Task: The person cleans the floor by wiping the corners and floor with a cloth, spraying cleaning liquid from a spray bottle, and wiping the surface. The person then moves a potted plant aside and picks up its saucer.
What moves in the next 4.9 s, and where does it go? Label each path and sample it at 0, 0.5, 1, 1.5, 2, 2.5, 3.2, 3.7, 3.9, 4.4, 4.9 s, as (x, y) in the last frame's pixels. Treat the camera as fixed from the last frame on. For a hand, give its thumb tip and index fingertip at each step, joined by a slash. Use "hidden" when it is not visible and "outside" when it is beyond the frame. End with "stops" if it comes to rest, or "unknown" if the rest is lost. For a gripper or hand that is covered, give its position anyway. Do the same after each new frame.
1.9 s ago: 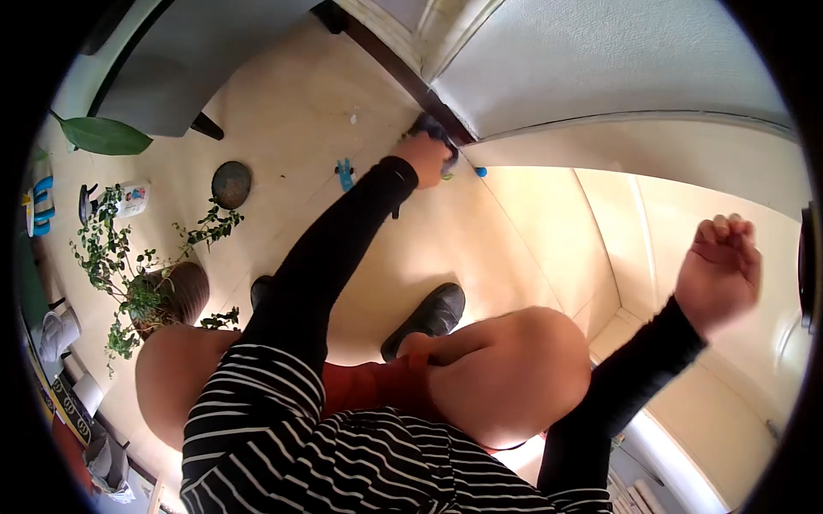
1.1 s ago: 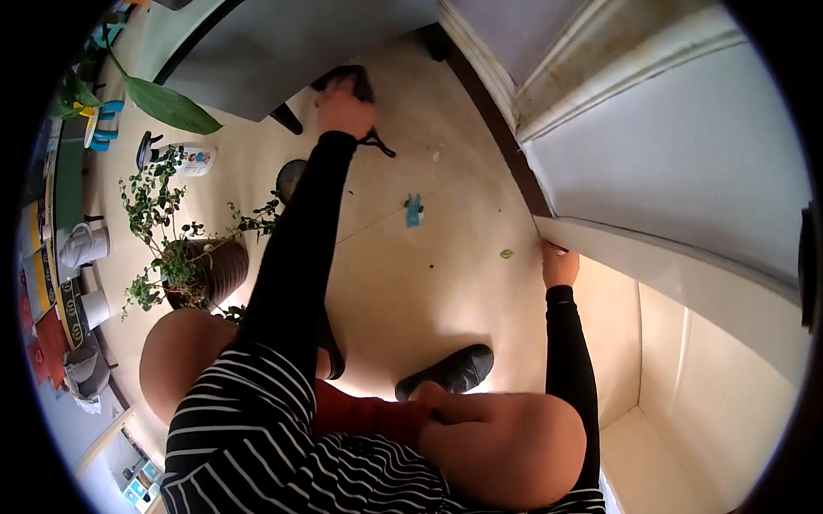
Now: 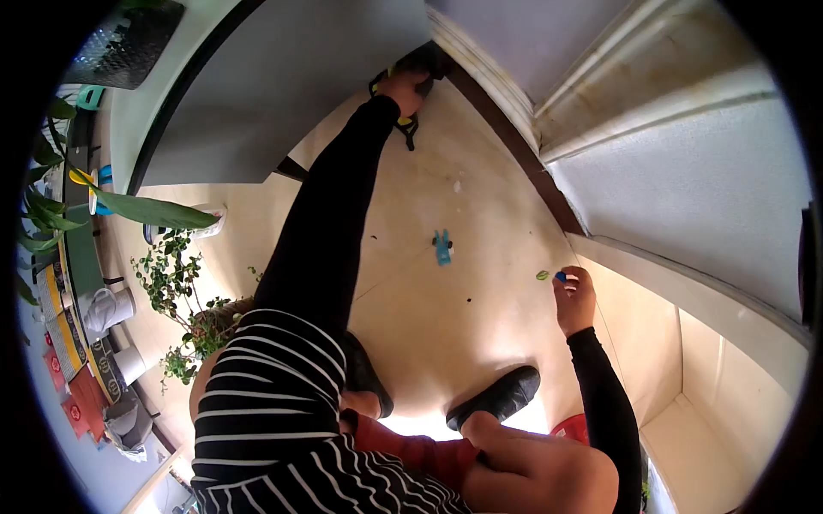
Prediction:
gray and yellow cleaning cloth: (414, 72) (446, 166) (395, 98) (437, 108) (493, 174) (490, 174) (528, 236) (351, 121) (326, 131) (420, 167) (483, 270)
small blue ball: (561, 276) (522, 295) (543, 301) (553, 297) (549, 269) (469, 332) stops
light blue plastic clip: (442, 248) (442, 248) (442, 248) (442, 248) (442, 248) (442, 248) (442, 248) (442, 248) (442, 248) (442, 248) (464, 303)
left hand: (415, 90)/(426, 73) (422, 191)/(458, 179) (412, 114)/(399, 80) (450, 114)/(448, 89) (488, 192)/(515, 177) (477, 187)/(493, 167) (523, 253)/(537, 247) (347, 129)/(353, 109) (338, 134)/(326, 108) (407, 198)/(435, 173) (447, 265)/(478, 262)
right hand: (556, 282)/(564, 272) (519, 298)/(522, 288) (539, 304)/(545, 294) (548, 301)/(554, 293) (543, 271)/(551, 262) (561, 286)/(567, 280) (581, 285)/(580, 280) (585, 291)/(585, 287) (583, 290)/(581, 288) (585, 284)/(581, 286) (579, 296)/(576, 293)

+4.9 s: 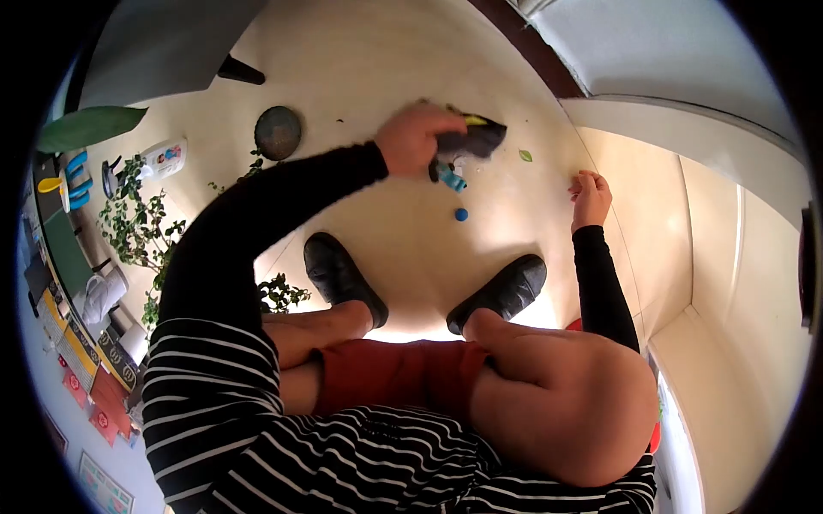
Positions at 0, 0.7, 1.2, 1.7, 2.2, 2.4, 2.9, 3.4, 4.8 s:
gray and yellow cleaning cloth: (468, 136) (493, 104) (476, 189) (442, 48) (545, 157) (509, 209) (458, 284) (461, 116) (342, 60)
light blue plastic clip: (450, 177) (449, 177) (453, 230) (420, 315) stops
left hand: (425, 134)/(460, 128) (467, 117)/(507, 114) (458, 211)/(485, 206) (433, 70)/(452, 37) (521, 170)/(535, 177) (485, 224)/(504, 234) (452, 296)/(464, 307) (426, 132)/(472, 135) (359, 102)/(366, 62)
right hand: (583, 174)/(579, 172) (582, 189)/(578, 184) (531, 247)/(538, 230) (524, 141)/(526, 97) (532, 185)/(542, 147) (503, 236)/(509, 205) (463, 315)/(480, 287) (486, 188)/(493, 145) (421, 233)/(440, 192)

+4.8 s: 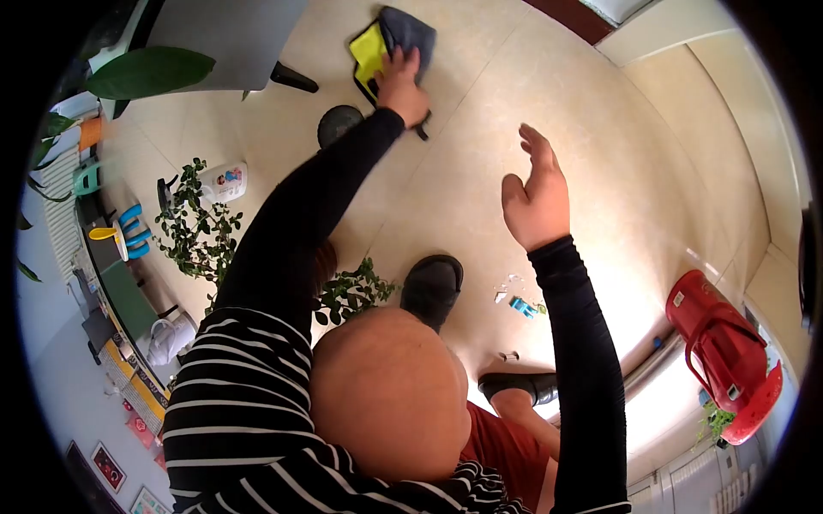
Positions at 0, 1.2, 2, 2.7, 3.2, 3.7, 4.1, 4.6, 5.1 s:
gray and yellow cleaning cloth: (391, 51) outside outside (607, 219) (598, 290) (607, 254) (694, 191) (612, 168) (594, 179)
left hand: (418, 88)/(413, 50) outside outside (589, 228)/(618, 222) (593, 288)/(617, 283) (630, 204)/(637, 220) (603, 73)/(608, 47) (620, 157)/(629, 143) (525, 63)/(575, 112)
right hand: (520, 178)/(528, 131) (537, 103)/(543, 65) (544, 104)/(543, 73) (659, 266)/(663, 247) (647, 317)/(649, 295) (648, 270)/(633, 260) (737, 256)/(738, 243) (628, 232)/(645, 191) (642, 217)/(637, 171)

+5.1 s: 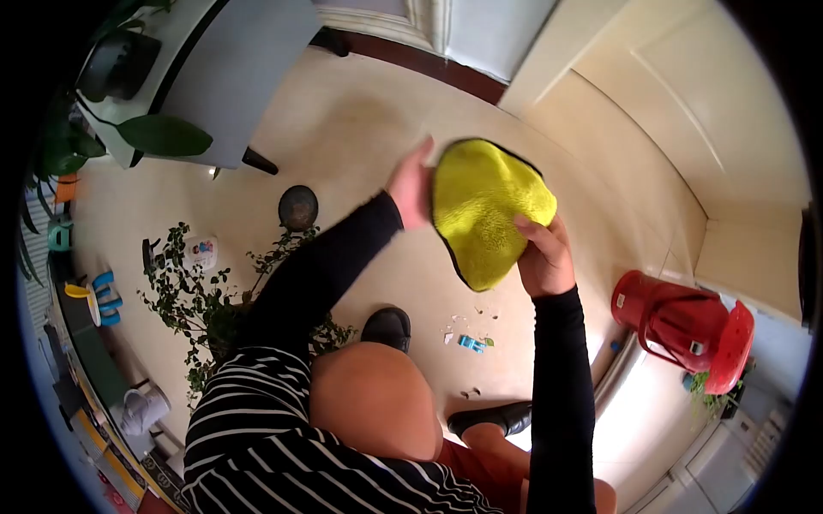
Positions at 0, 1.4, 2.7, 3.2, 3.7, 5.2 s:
gray and yellow cleaning cloth: (489, 208) (299, 103) (352, 74) (376, 79) (533, 183) (537, 71)
left hand: (428, 135)/(474, 164) (318, 107)/(298, 102) (377, 68)/(359, 62) (388, 67)/(370, 59) (539, 183)/(542, 178) (562, 88)/(567, 75)
right hand: (523, 220)/(516, 190) (507, 213)/(545, 194) unknown

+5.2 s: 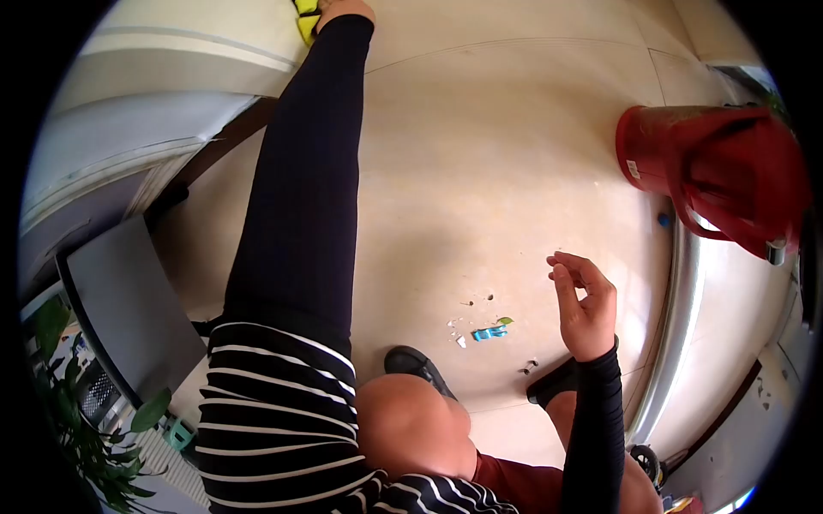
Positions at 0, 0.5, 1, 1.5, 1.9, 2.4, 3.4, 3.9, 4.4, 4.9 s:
gray and yellow cleaning cloth: (309, 18) (347, 135) (242, 180) (504, 232) (353, 75) (483, 83) (408, 278) (375, 291) (357, 224) (401, 241)
left hand: (347, 0)/outside (379, 147)/(376, 113) (240, 190)/(227, 160) (478, 258)/(506, 237) (348, 79)/(343, 54) (506, 109)/(520, 89) (428, 312)/(445, 271) (336, 322)/(373, 288) (321, 237)/(362, 203) (388, 272)/(375, 232)
right hand: (560, 270)/(558, 259) (534, 256)/(529, 246) (643, 349)/(643, 325) (603, 295)/(596, 286) (616, 292)/(607, 284) (613, 303)/(603, 297) (610, 314)/(600, 306) (678, 329)/(670, 337) (691, 434)/(675, 445) (698, 327)/(709, 326)

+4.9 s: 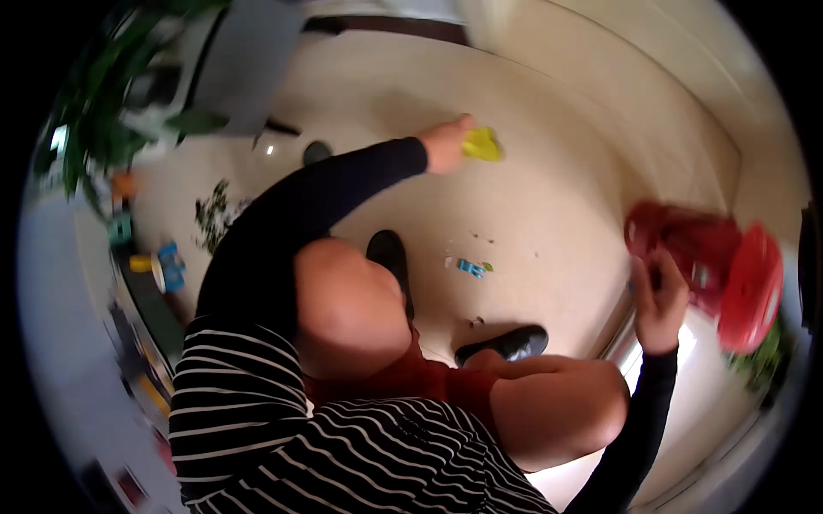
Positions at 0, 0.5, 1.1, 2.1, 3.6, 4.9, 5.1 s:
gray and yellow cleaning cloth: (481, 143) (390, 185) (375, 175) (360, 139) (393, 180) (321, 153) (315, 153)
white spray bottle with black trigger: (239, 201) (239, 201) (239, 201) (229, 202) (390, 106) (435, 134) (435, 140)
left hand: (460, 152)/(471, 129) (382, 194)/(386, 172) (325, 415)/(328, 413) (206, 208)/(203, 212) (361, 108)/(335, 107) (312, 152)/(317, 149) (307, 152)/(311, 149)
right hand: (637, 265)/(645, 276) (385, 195)/(368, 167) (359, 163)/(363, 147) (361, 126)/(360, 112) (394, 172)/(416, 153) (370, 113)/(367, 104) (371, 117)/(370, 108)

